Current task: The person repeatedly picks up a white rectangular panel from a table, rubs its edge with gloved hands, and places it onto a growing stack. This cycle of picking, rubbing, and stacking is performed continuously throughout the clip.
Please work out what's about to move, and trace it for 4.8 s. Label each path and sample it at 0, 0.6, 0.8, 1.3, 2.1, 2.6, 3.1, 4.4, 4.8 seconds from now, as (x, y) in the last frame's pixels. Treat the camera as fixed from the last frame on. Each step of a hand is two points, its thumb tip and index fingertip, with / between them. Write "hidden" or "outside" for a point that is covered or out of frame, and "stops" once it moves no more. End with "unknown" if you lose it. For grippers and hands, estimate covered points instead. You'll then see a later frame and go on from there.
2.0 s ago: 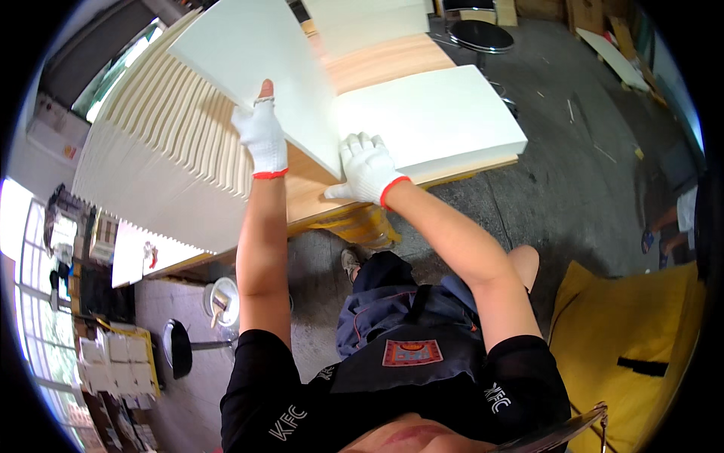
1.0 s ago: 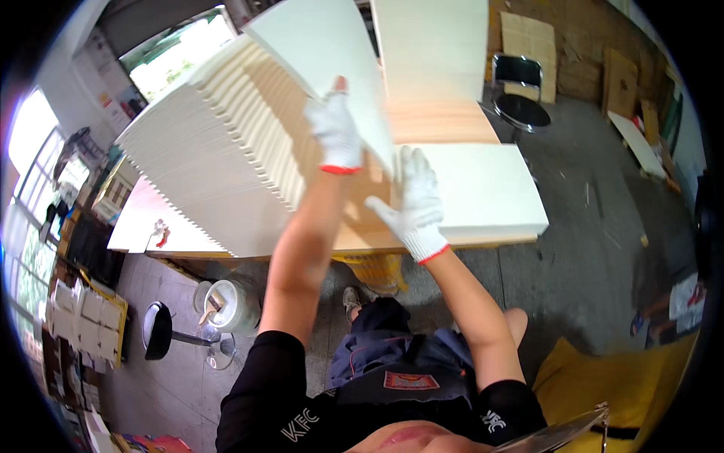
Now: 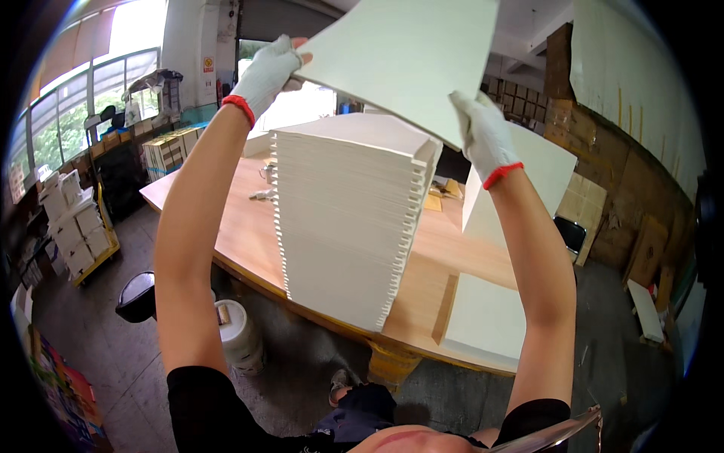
white panel (sheaf of paper sheets): (407, 54) (355, 129) (357, 129) (356, 127) (356, 128) (355, 134) (357, 132) hidden hidden
left hand: (313, 52)/(309, 44) (287, 134)/(292, 126) (283, 133)/(288, 125) (280, 138)/(283, 129) (281, 138)/(283, 130) (284, 136)/(286, 129) (277, 122)/(280, 121) (522, 344)/(530, 338) (532, 342)/(538, 341)
right hand: (454, 92)/(454, 86) (418, 154)/(423, 151) (419, 157)/(419, 151) (410, 158)/(411, 151) (411, 160)/(411, 155) (418, 158)/(415, 152) (404, 163)/(408, 152) (546, 339)/(550, 342) (557, 342)/(549, 349)

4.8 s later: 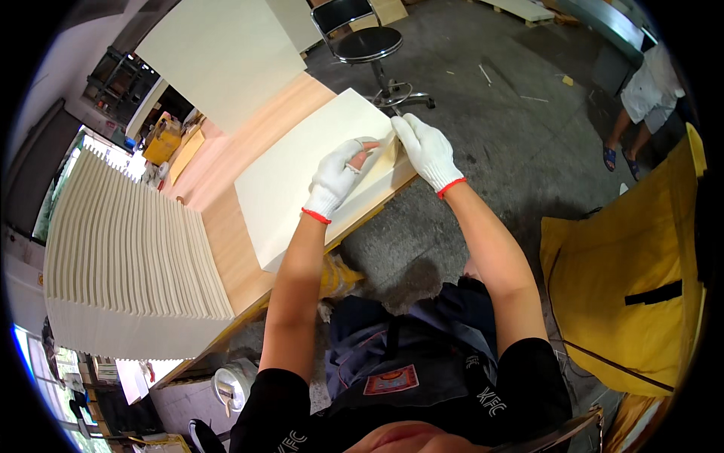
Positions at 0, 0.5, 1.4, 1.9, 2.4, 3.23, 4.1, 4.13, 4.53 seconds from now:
left hand: (366, 154)/(375, 142) (375, 160)/(374, 139) (379, 165)/(376, 149) (366, 155)/(374, 142) (378, 159)/(377, 145) (368, 154)/(373, 137) (383, 166)/(377, 147) (383, 166)/(377, 146) (370, 156)/(374, 142)
right hand: (397, 122)/(403, 133) (399, 124)/(402, 130) (397, 126)/(402, 124) (393, 126)/(404, 134) (395, 125)/(404, 132) (403, 136)/(422, 138) (402, 125)/(405, 134) stops

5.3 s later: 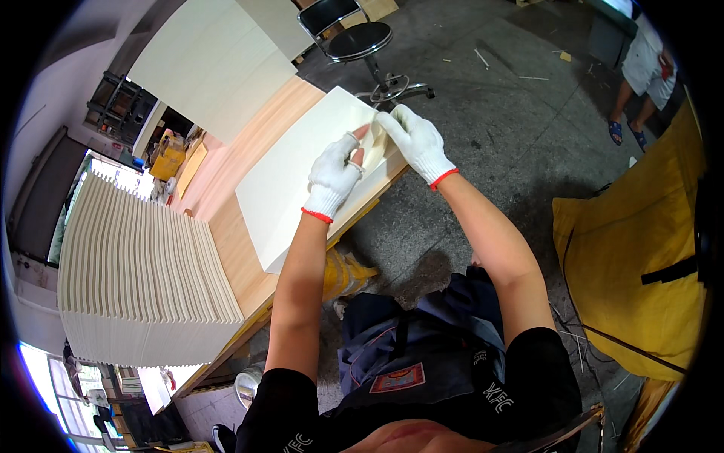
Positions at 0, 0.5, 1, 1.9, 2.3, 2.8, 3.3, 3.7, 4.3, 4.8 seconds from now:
white panel (sheaf of paper sheets): (301, 171) (301, 170) (301, 169) (306, 171) (276, 145) (154, 228) (124, 202) (166, 53) (29, 272) (62, 319)
left hand: (363, 154)/(366, 138) (374, 159)/(366, 144) (363, 152)/(365, 137) (363, 171)/(370, 138) (281, 162)/(273, 157) (165, 230)/(156, 228) (166, 207)/(158, 208) (130, 235)/(54, 212) (43, 326)/(39, 313) (78, 340)/(77, 331)
right hand: (383, 116)/(393, 126) (383, 117)/(393, 127) (383, 117)/(393, 127) (397, 112)/(407, 116) (341, 152)/(356, 131) (266, 277)/(261, 224) (247, 247)/(225, 204) (259, 114)/(274, 45) (38, 235)/(43, 222) (65, 296)/(67, 261)

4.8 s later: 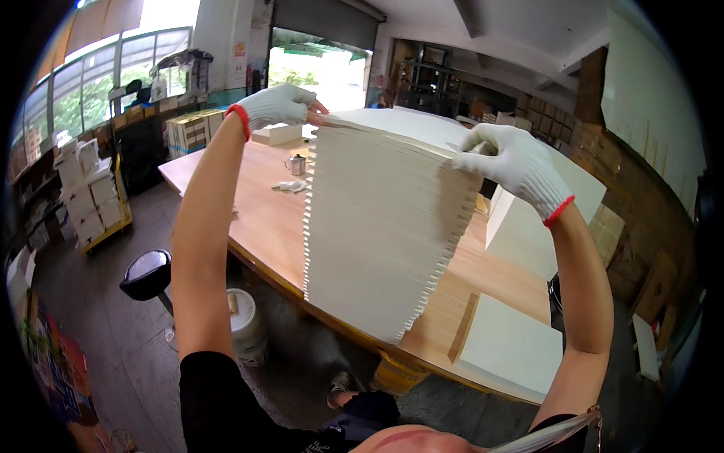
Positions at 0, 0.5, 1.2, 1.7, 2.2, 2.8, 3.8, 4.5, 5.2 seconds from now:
white panel (sheaf of paper sheets): (402, 128) (402, 129) (404, 128) (398, 128) (419, 129) hidden hidden hidden hidden
left hand: (321, 122)/(320, 114) (323, 123)/(323, 116) (320, 124)/(321, 117) (320, 122)/(323, 115) (307, 116)/(308, 106) (415, 423)/(427, 423) (534, 381)/(542, 372) stops
right hand: (455, 162)/(471, 158) (463, 165)/(465, 161) (464, 168)/(464, 163) (466, 167)/(467, 165) (458, 192)/(464, 170) (546, 392)/(550, 397) (563, 375)/(554, 377) stops

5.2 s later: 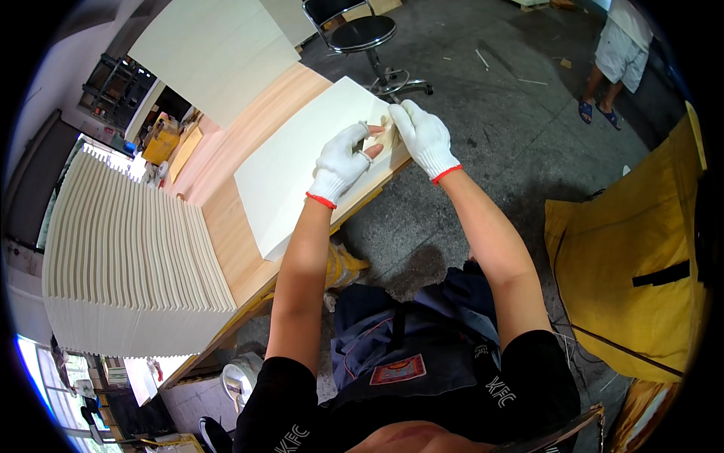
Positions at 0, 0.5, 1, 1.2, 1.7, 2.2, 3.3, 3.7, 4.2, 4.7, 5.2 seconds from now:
right hand: (395, 111)/(397, 115) (393, 113)/(397, 115) (391, 112)/(397, 117) (391, 111)/(399, 117) (392, 110)/(400, 115) (393, 110)/(400, 116) (391, 110)/(401, 120) (393, 110)/(401, 119) (402, 133)/(418, 126) (397, 111)/(402, 119) (398, 113)/(403, 121)

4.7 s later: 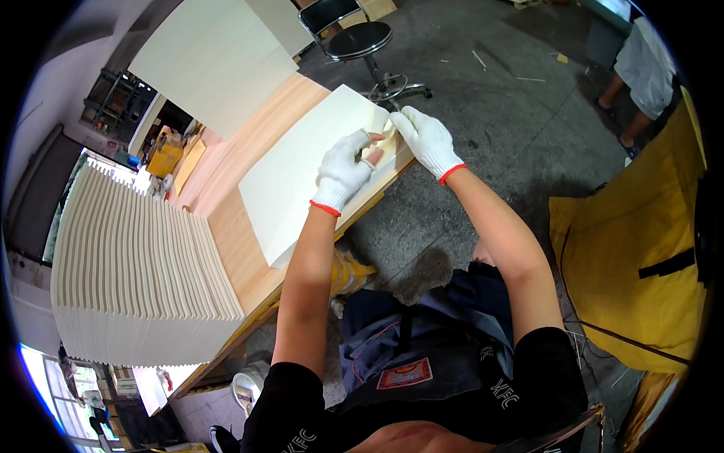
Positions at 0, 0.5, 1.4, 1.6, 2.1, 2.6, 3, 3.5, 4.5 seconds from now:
white panel (sheaf of paper sheets): (308, 169) (310, 168) (311, 156) (242, 137) (168, 202) (143, 180) (225, 56) hidden (59, 295)
left hand: (377, 154)/(378, 139) (380, 158)/(378, 136) (326, 178)/(316, 158) (249, 161)/(242, 165) (173, 215)/(169, 213) (179, 180)/(159, 180) (140, 227)/(75, 193) unknown
right hand: (395, 116)/(401, 124) (396, 118)/(401, 126) (438, 120)/(439, 133) (359, 159)/(366, 145) (270, 273)/(267, 219) (250, 226)/(228, 185) (317, 109)/(336, 50) unknown

